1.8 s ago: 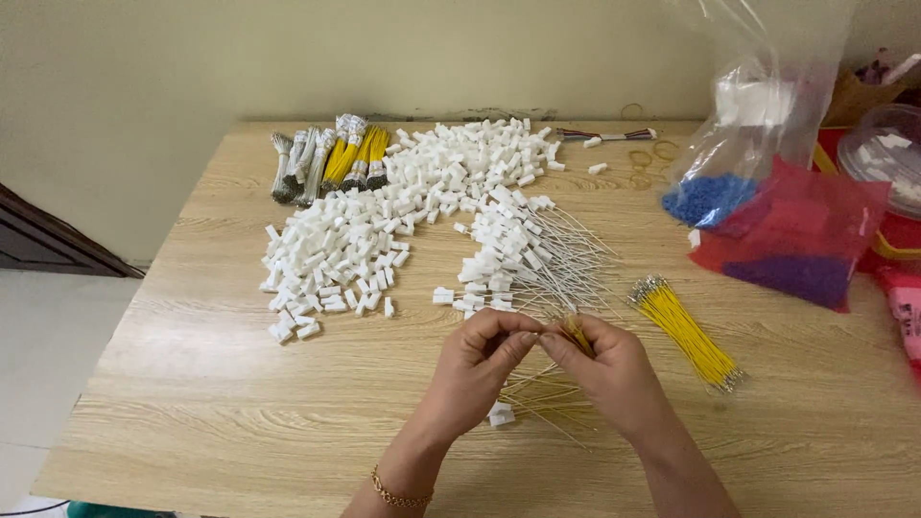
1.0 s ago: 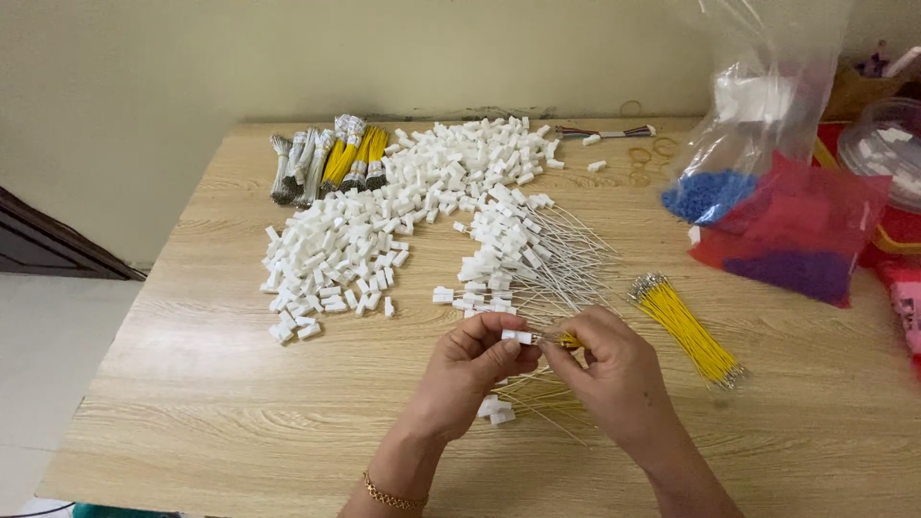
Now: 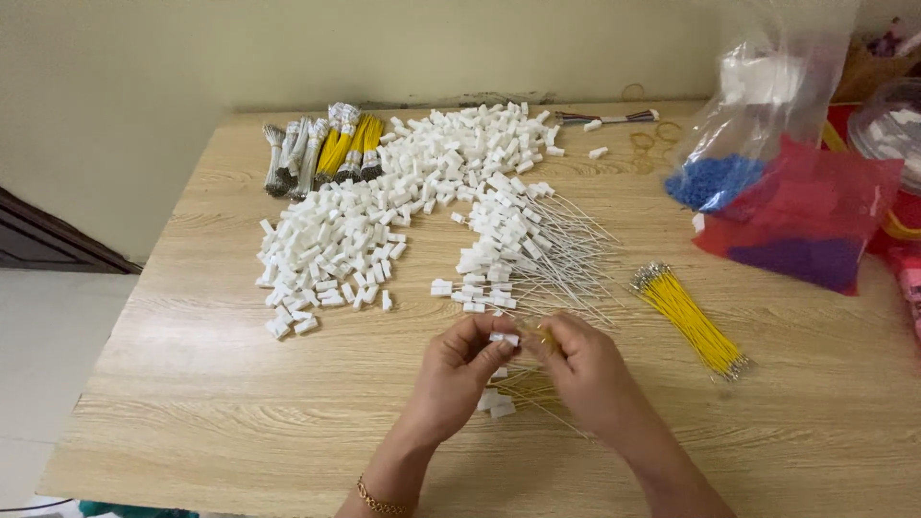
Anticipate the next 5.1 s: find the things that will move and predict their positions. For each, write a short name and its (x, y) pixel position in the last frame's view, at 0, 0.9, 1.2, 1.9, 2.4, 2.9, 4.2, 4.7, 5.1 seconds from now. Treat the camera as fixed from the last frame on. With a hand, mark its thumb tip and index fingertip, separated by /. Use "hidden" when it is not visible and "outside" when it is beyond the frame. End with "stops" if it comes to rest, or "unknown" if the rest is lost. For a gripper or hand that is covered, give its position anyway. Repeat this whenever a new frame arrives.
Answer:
bunch of yellow wires: (547, 337) (594, 321) (594, 326) (582, 327) (558, 330) (561, 337) (575, 307) (611, 290) (575, 318)
white connector with wire: (505, 340) (484, 371) (484, 371) (484, 371) (484, 371) (484, 371) hidden hidden hidden
white connector with wire: hidden hidden hidden (459, 298) (513, 329) (511, 338) (492, 338) (494, 372) hidden
left hand: (508, 345)/(516, 332) (488, 314)/(487, 300) (460, 304)/(463, 294) (460, 303)/(463, 290) (509, 345)/(511, 333) (499, 337)/(508, 325) (497, 338)/(499, 328) (496, 367)/(498, 359) (503, 311)/(502, 300)
right hand: (529, 339)/(537, 345) (570, 330)/(567, 326) (565, 337)/(563, 330) (555, 337)/(551, 330) (543, 343)/(548, 324) (548, 349)/(553, 327) (566, 320)/(560, 328) (600, 306)/(592, 297) (553, 330)/(549, 325)

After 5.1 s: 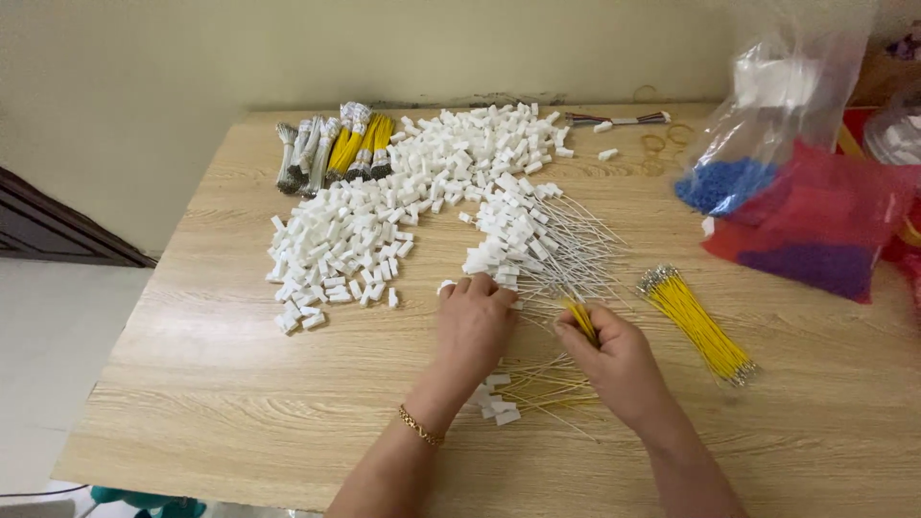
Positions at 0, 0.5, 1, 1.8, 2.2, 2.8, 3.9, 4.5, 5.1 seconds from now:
bunch of yellow wires: (583, 319) (585, 320) (597, 321) (562, 338) (562, 332) (548, 332) (600, 323) (589, 328) (565, 340)
white connector with wire: hidden hidden hidden (518, 340) (518, 339) (516, 346) (487, 354) (487, 354) hidden
white connector with wire: hidden hidden hidden hidden hidden hidden hidden (470, 315) (507, 337)
left hand: (511, 310)/(510, 299) (511, 312)/(512, 299) (523, 311)/(522, 300) (515, 349)/(515, 338) (517, 348)/(526, 332) (518, 354)/(523, 343) (457, 306)/(450, 301) (472, 327)/(482, 312) (502, 343)/(508, 325)
right hand: (561, 331)/(557, 325) (562, 337)/(559, 329) (570, 330)/(566, 323) (548, 349)/(551, 332) (547, 345)/(554, 335) (540, 339)/(548, 341) (568, 332)/(567, 326) (560, 339)/(557, 332) (546, 353)/(548, 338)

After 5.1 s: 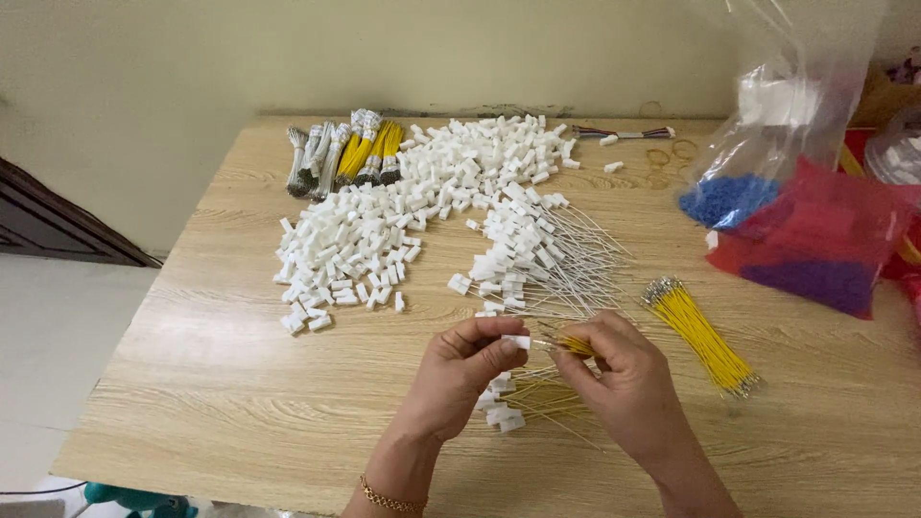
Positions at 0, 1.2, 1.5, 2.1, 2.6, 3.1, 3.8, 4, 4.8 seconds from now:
bunch of yellow wires: (576, 345) (548, 329) (656, 280) (596, 328) (589, 332) (577, 347) (580, 348) (589, 344) (578, 341)
white connector with wire: (517, 341) (520, 339) (495, 356) (495, 359) (495, 359) hidden hidden hidden hidden
white connector with wire: hidden hidden hidden hidden (493, 314) (532, 343) (529, 334) (526, 334) (533, 342)
left hand: (512, 347)/(518, 329) (508, 341)/(514, 332) (482, 356)/(488, 345) (478, 317)/(478, 309) (495, 326)/(502, 315) (529, 339)/(537, 337) (516, 331)/(525, 318) (512, 329)/(526, 323) (517, 333)/(525, 329)
right hand: (556, 357)/(559, 342) (548, 343)/(541, 337) (636, 296)/(623, 277) (577, 333)/(574, 324) (565, 338)/(563, 335) (551, 354)/(554, 346) (558, 352)/(555, 339) (563, 348)/(561, 341) (559, 354)/(559, 347)

